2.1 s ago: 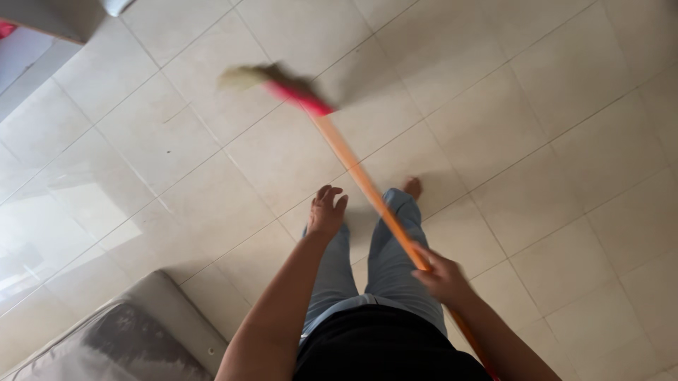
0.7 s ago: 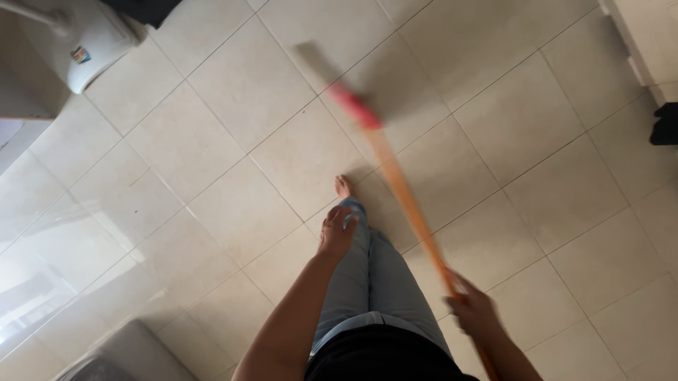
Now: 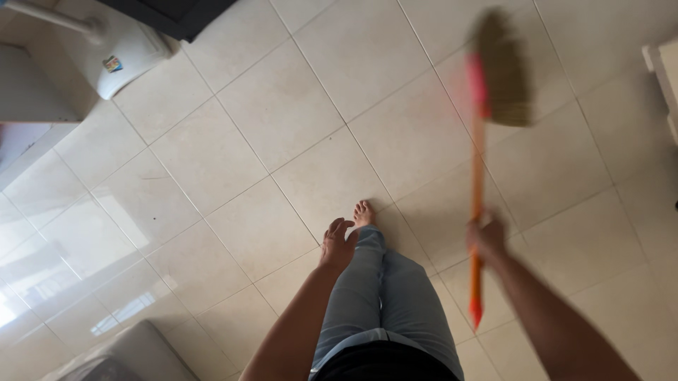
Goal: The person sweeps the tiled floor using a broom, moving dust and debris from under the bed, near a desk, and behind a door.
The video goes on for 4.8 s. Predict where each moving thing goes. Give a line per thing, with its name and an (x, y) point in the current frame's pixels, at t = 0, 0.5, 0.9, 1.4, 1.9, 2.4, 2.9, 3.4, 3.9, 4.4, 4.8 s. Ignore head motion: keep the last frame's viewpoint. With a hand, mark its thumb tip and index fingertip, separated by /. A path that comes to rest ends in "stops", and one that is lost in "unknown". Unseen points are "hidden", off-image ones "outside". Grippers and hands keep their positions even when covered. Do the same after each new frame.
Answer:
broom with orange handle and pink head: (479, 159) (365, 167) (624, 83) (366, 31) (389, 21) (336, 146) (241, 128) (265, 64) (122, 108) (159, 72) (64, 63)
left hand: (357, 231)/(353, 223) (359, 197)/(353, 189) (372, 165)/(366, 160) (347, 145)/(342, 143) (339, 150)/(336, 150) (290, 196)/(289, 195) (235, 217)/(239, 215) (226, 211)/(230, 210) (187, 175)/(193, 176) (163, 147)/(170, 150) (135, 150)/(146, 152)
right hand: (471, 222)/(479, 207) (444, 259)/(438, 231) (628, 112)/(632, 100) (371, 90)/(373, 77) (503, 77)/(492, 50) (345, 182)/(346, 178) (318, 157)/(310, 133) (273, 96)/(276, 93) (183, 95)/(180, 89) (182, 82)/(188, 79) (112, 67)/(116, 52)

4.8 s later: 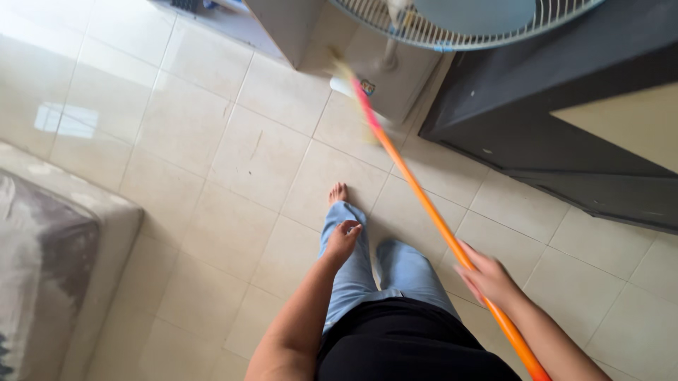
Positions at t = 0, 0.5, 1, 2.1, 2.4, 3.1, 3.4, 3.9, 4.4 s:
broom with orange handle and pink head: (418, 190) (374, 153) (400, 149) (429, 123) (431, 136) (388, 187) (340, 135) (346, 177) (415, 216)
white and blue pedestal fan: (408, 26) (408, 26) (408, 26) outside (387, 9) (396, 15) (397, 19) (395, 32) (398, 38)
left hand: (360, 226)/(357, 224) (326, 146)/(327, 145) outside (277, 28)/(289, 18) (254, 53)/(265, 38) (256, 21)/(265, 25) (257, 17)/(266, 26) (253, 39)/(262, 42) (270, 51)/(277, 36)
right hand: (456, 264)/(455, 238) (402, 218)/(404, 193) (408, 216)/(421, 197) (434, 184)/(446, 160) (437, 192)/(449, 167) (425, 279)/(424, 245) (388, 210)/(378, 178) (389, 255)/(383, 222) (437, 293)/(440, 282)

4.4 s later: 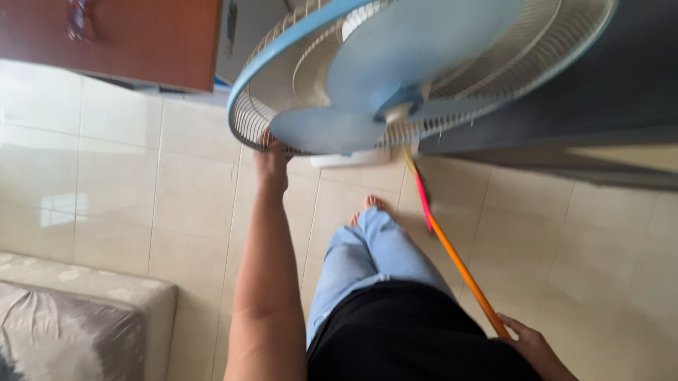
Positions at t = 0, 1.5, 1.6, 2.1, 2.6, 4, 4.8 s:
broom with orange handle and pink head: (447, 246) (312, 211) (316, 198) (297, 206) (317, 192) (354, 131) (329, 198)
white and blue pedestal fan: (392, 95) (428, 109) (428, 102) (435, 94) (464, 78) (415, 58) (415, 58)
left hand: (286, 143)/(288, 127) (280, 135)/(279, 107) (276, 140)/(276, 104) (287, 135)/(291, 99) (313, 113)/(321, 74) (318, 222)/(313, 212) (346, 242)/(341, 235)
right hand: (491, 315)/(488, 302) (353, 260)/(353, 235) (361, 260)/(362, 232) (339, 258)/(337, 228) (348, 250)/(361, 223) (376, 177)/(374, 155) (374, 223)/(369, 208)

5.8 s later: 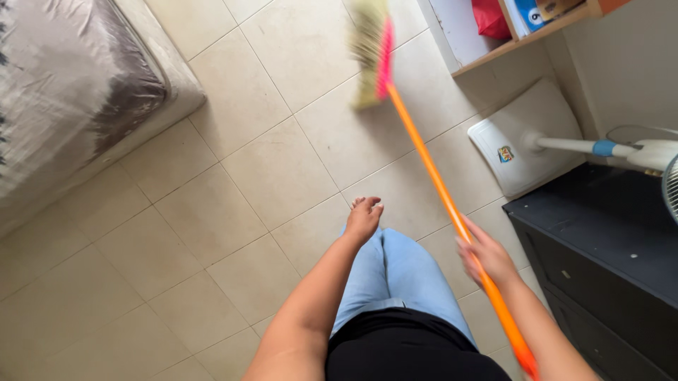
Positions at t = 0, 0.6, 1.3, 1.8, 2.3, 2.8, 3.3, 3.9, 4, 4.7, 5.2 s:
broom with orange handle and pink head: (431, 169) (398, 103) (445, 220) (377, 35) (375, 245) (310, 90) (301, 282) (266, 73) (259, 88) (187, 320) (173, 230)
left hand: (381, 207)/(378, 201) (367, 200)/(364, 195) (424, 185)/(416, 184) (405, 194)/(398, 192) (382, 198)/(377, 196) (342, 226)/(340, 223) (300, 245)/(298, 242) (275, 208)/(276, 205) (261, 210)/(262, 208) (222, 331)/(222, 325) (230, 304)/(234, 298)
right hand: (463, 245)/(461, 221) (414, 123)/(418, 130) (482, 219)/(460, 214) (444, 52)/(424, 40) (447, 216)/(426, 214) (377, 103)/(362, 85) (333, 252)/(327, 250) (318, 71)/(314, 54) (327, 76)/(322, 61) (202, 304)/(203, 298) (193, 214)/(200, 213)

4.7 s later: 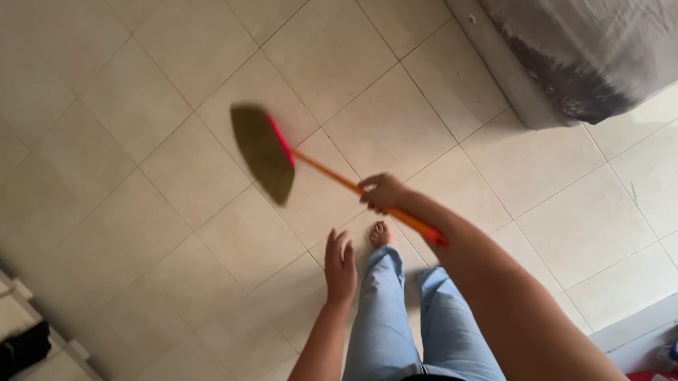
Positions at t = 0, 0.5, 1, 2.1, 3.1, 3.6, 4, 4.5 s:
broom with orange handle and pink head: (331, 174) (458, 166) (446, 237) (489, 293) (488, 369) (647, 241) (537, 367) (468, 353)
left hand: (352, 246)/(348, 234) (374, 241)/(372, 234) (418, 222)/(415, 215) (496, 247)/(489, 239) (595, 268)/(590, 260) (604, 223)/(604, 219) (599, 273)/(595, 270) (558, 303)/(552, 295)
right hand: (363, 200)/(359, 189) (503, 213)/(491, 208) (491, 379)/(489, 350) outside/(509, 357) outside (627, 231)/(618, 226) (481, 368)/(479, 377) (477, 323)/(471, 325)

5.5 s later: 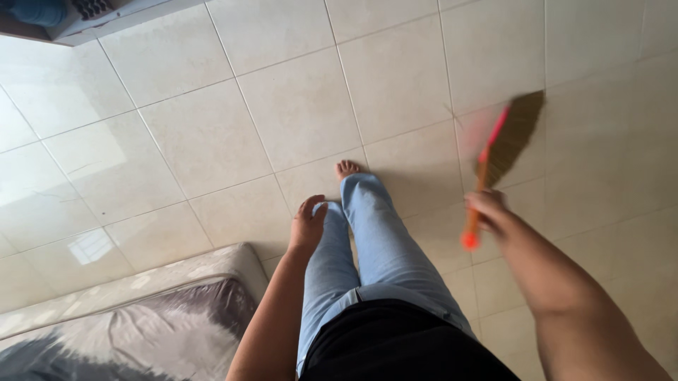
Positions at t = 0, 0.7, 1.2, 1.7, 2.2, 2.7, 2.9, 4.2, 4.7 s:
broom with orange handle and pink head: (482, 178) (375, 159) (488, 98) (232, 99) (422, 78) (95, 173) (139, 112) outside (117, 147)
left hand: (324, 206)/(322, 198) (301, 217)/(297, 210) (323, 170)/(318, 162) (298, 186)/(295, 182) (282, 159)/(282, 156) (199, 207)/(204, 205) (185, 195)/(192, 193) (126, 183)/(131, 182) (219, 163)/(222, 163)
right hand: (474, 194)/(473, 189) (427, 249)/(427, 219) (476, 124)/(482, 112) (308, 119)/(292, 105) (426, 85)/(438, 84) (161, 165)/(160, 152) (258, 130)/(245, 105) outside (60, 44)/(79, 57)

